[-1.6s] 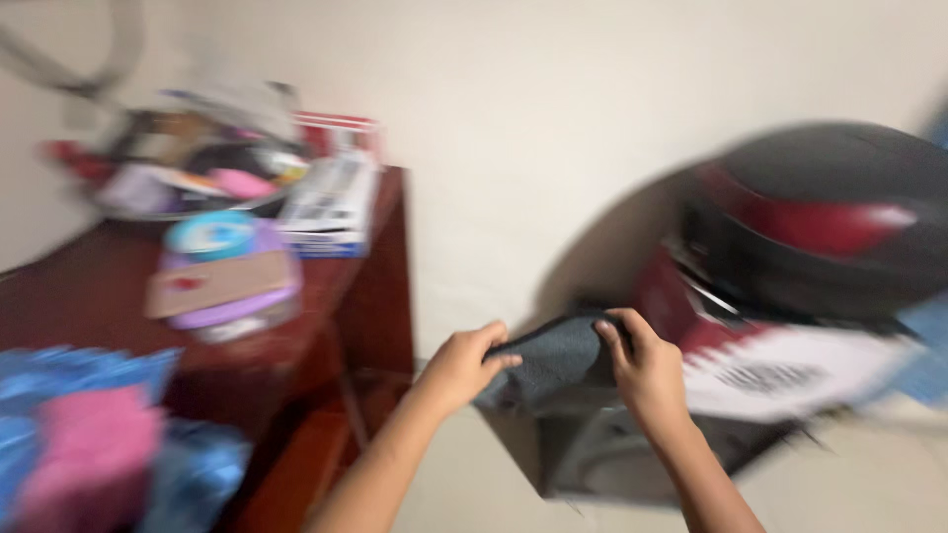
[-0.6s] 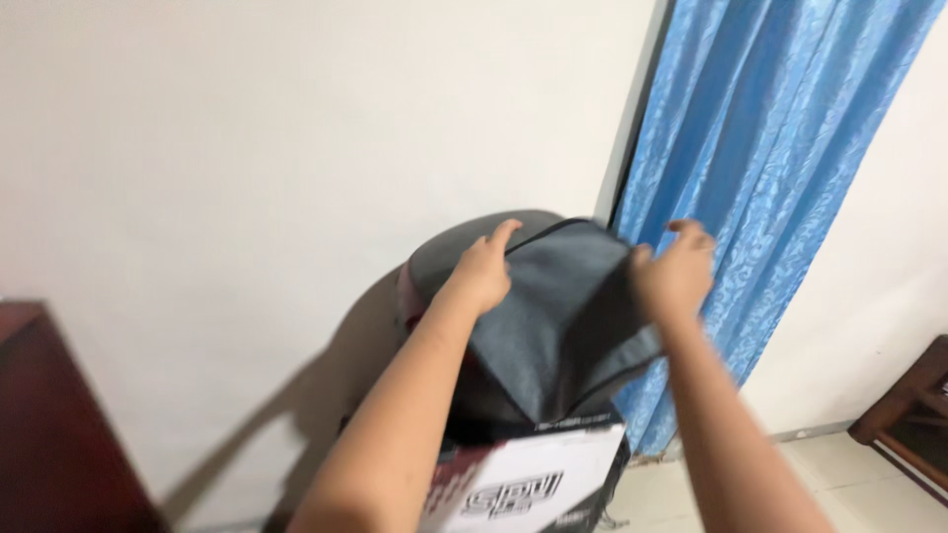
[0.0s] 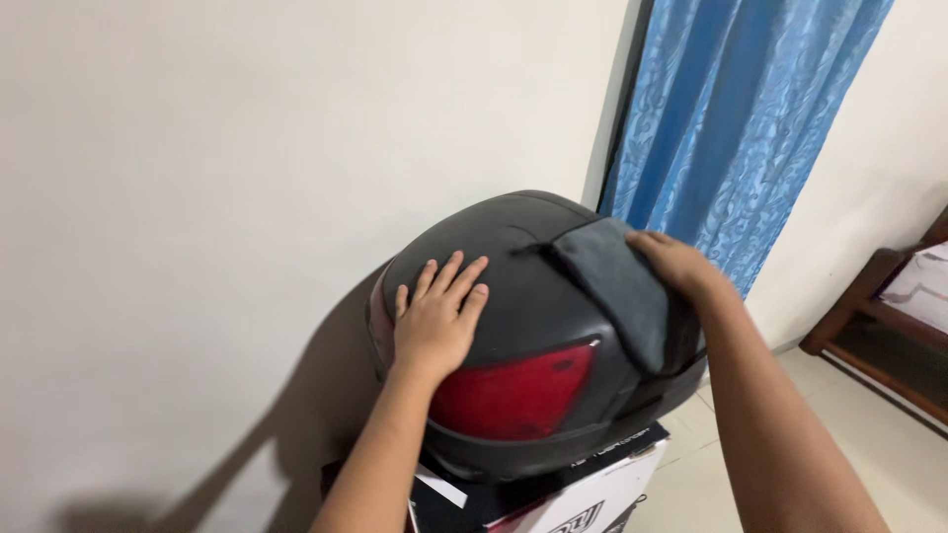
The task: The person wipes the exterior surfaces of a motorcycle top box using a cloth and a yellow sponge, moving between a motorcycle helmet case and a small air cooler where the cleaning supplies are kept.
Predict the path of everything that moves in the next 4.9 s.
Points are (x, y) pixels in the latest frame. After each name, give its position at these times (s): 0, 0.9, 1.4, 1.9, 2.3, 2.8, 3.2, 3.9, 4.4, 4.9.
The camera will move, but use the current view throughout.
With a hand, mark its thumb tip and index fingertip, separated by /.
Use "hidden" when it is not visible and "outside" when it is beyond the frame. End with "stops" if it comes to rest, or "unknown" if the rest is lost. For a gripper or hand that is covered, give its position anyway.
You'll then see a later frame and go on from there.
gray and yellow cloth: (630, 293) (630, 319) (639, 348) (571, 416) (681, 362) (614, 378) (592, 387) (645, 399) (596, 454) (668, 416)
left hand: (482, 289)/(481, 263) (484, 281)/(485, 257) (488, 281)/(488, 256) (488, 280)/(487, 253) (486, 288)/(487, 262) (480, 288)/(486, 260) (624, 371)/(628, 306) (630, 389)/(636, 294) (644, 345)/(630, 300) (638, 324)/(626, 294)
right hand: (626, 232)/(635, 228) (651, 276)/(678, 260) (662, 329)/(681, 298) (543, 409)/(581, 386) (664, 351)/(674, 334) (558, 357)/(573, 323) (559, 431)/(557, 399) (665, 381)/(672, 361) (564, 425)/(579, 393) (586, 407)/(601, 369)

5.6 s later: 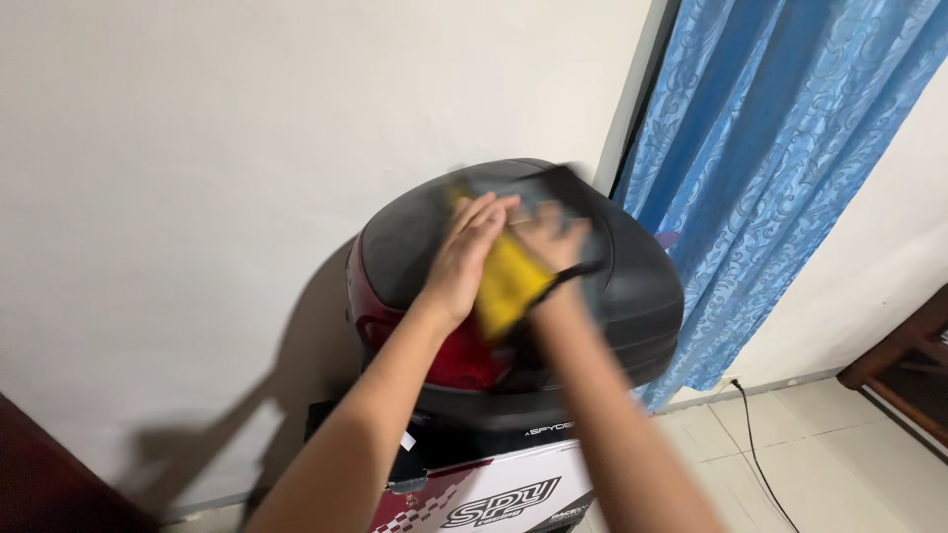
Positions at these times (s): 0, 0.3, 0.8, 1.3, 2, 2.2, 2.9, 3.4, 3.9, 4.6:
gray and yellow cloth: (526, 259) (453, 347) (534, 264) (446, 392) (621, 310) (548, 326) (403, 327) (483, 410) (431, 397) (502, 421)
left hand: (505, 217)/(522, 202) (434, 275)/(439, 250) (484, 288)/(484, 229) (414, 257)/(411, 230) (454, 277)/(449, 238) (417, 254)/(440, 242) (275, 263)/(286, 251) (383, 287)/(410, 249) stops
right hand: (494, 256)/(505, 218) (445, 377)/(433, 332) (480, 207)/(507, 170) (385, 377)/(367, 352) (614, 248)/(627, 215) (497, 292)/(518, 233) (348, 314)/(334, 273) (466, 398)/(432, 391) (391, 370)/(370, 334) (495, 410)/(474, 380)

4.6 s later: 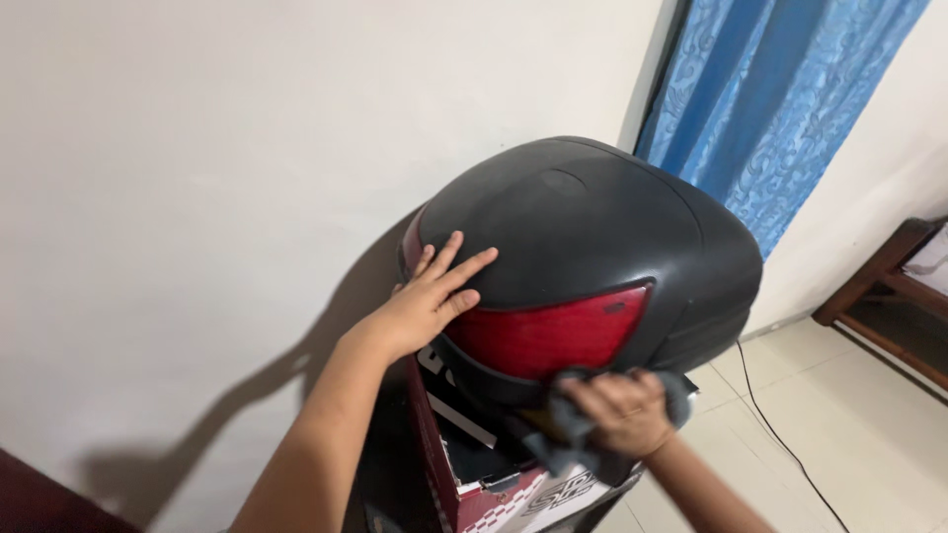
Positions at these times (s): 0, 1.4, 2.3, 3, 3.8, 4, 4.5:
gray and yellow cloth: (600, 420) (677, 362) (701, 326) outside outside outside outside
left hand: (481, 297)/(494, 259) (486, 297)/(486, 261) (581, 367)/(575, 309) outside outside outside outside
right hand: (586, 409)/(567, 384) (586, 350)/(645, 276) (650, 264)/(672, 234) outside/(902, 507) outside outside outside

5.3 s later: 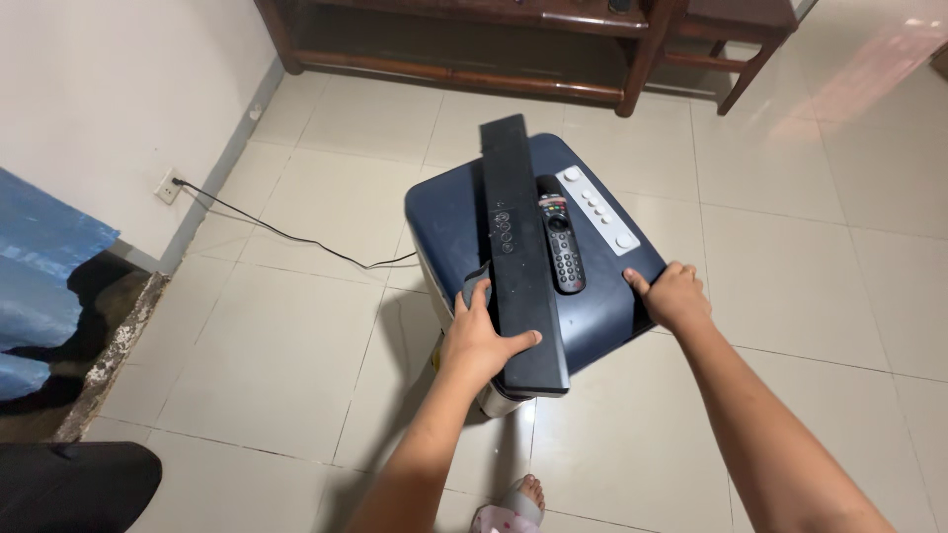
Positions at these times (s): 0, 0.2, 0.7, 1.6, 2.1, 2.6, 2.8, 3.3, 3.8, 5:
gray and yellow cloth: (467, 303) (438, 303) (384, 269) (421, 301) (420, 280) (429, 248) (430, 244) (420, 237) (432, 232) (438, 202)
blue and white air cooler: (526, 274) (534, 276) (519, 309) (527, 281) (531, 285) (540, 271) (538, 271) (521, 279) (536, 263) (554, 223)
left hand: (538, 338)/(483, 277) (503, 311)/(470, 270) (451, 299)/(410, 257) (497, 400)/(477, 333) (483, 390)/(469, 313) (468, 355)/(466, 277) (464, 350)/(468, 273) (455, 345)/(458, 277) (468, 330)/(475, 259) (479, 242)/(481, 212)
right hand: (624, 273)/(674, 273) (617, 294)/(671, 302) (538, 349)/(562, 402) (574, 343)/(551, 352) (591, 373)/(568, 386) (549, 362)/(524, 356) (538, 365)/(528, 356) (532, 337)/(545, 321) (544, 297)/(554, 264) (556, 220)/(568, 192)

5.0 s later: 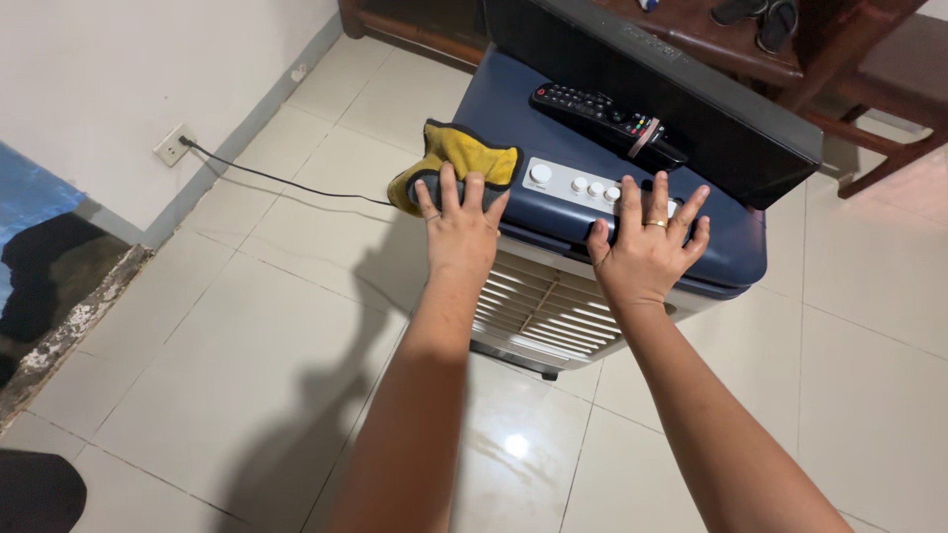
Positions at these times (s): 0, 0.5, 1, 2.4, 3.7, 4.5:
gray and yellow cloth: (452, 170) (453, 158) (422, 374) hidden hidden hidden
blue and white air cooler: (600, 222) (599, 222) (581, 195) stops
left hand: (496, 232)/(505, 193) (490, 206)/(508, 169) (407, 370)/(428, 344) unknown
right hand: (604, 219)/(628, 184) (608, 201)/(631, 172) (565, 280)/(613, 224) unknown

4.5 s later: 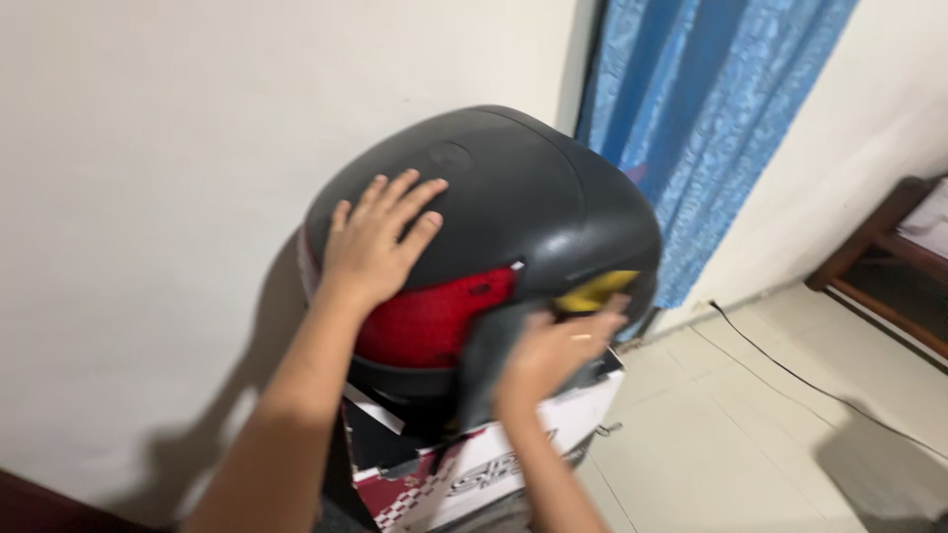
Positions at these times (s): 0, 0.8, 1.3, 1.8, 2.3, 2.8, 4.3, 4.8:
gray and yellow cloth: (533, 348) (582, 356) (543, 383) (630, 326) (474, 428) (477, 416) (590, 348) (628, 230)
left hand: (437, 222)/(437, 184) (437, 219)/(441, 185) (438, 224)/(442, 190) (436, 226)/(436, 188) (428, 232)/(430, 194) (430, 233)/(428, 193) (433, 233)/(431, 194) (423, 236)/(421, 199)
right hand: (546, 310)/(619, 305) (602, 323)/(642, 312) (573, 340)/(614, 335) (666, 281)/(636, 253) (467, 413)/(493, 373) (449, 403)/(461, 367) (616, 304)/(629, 290) (551, 178)/(546, 144)

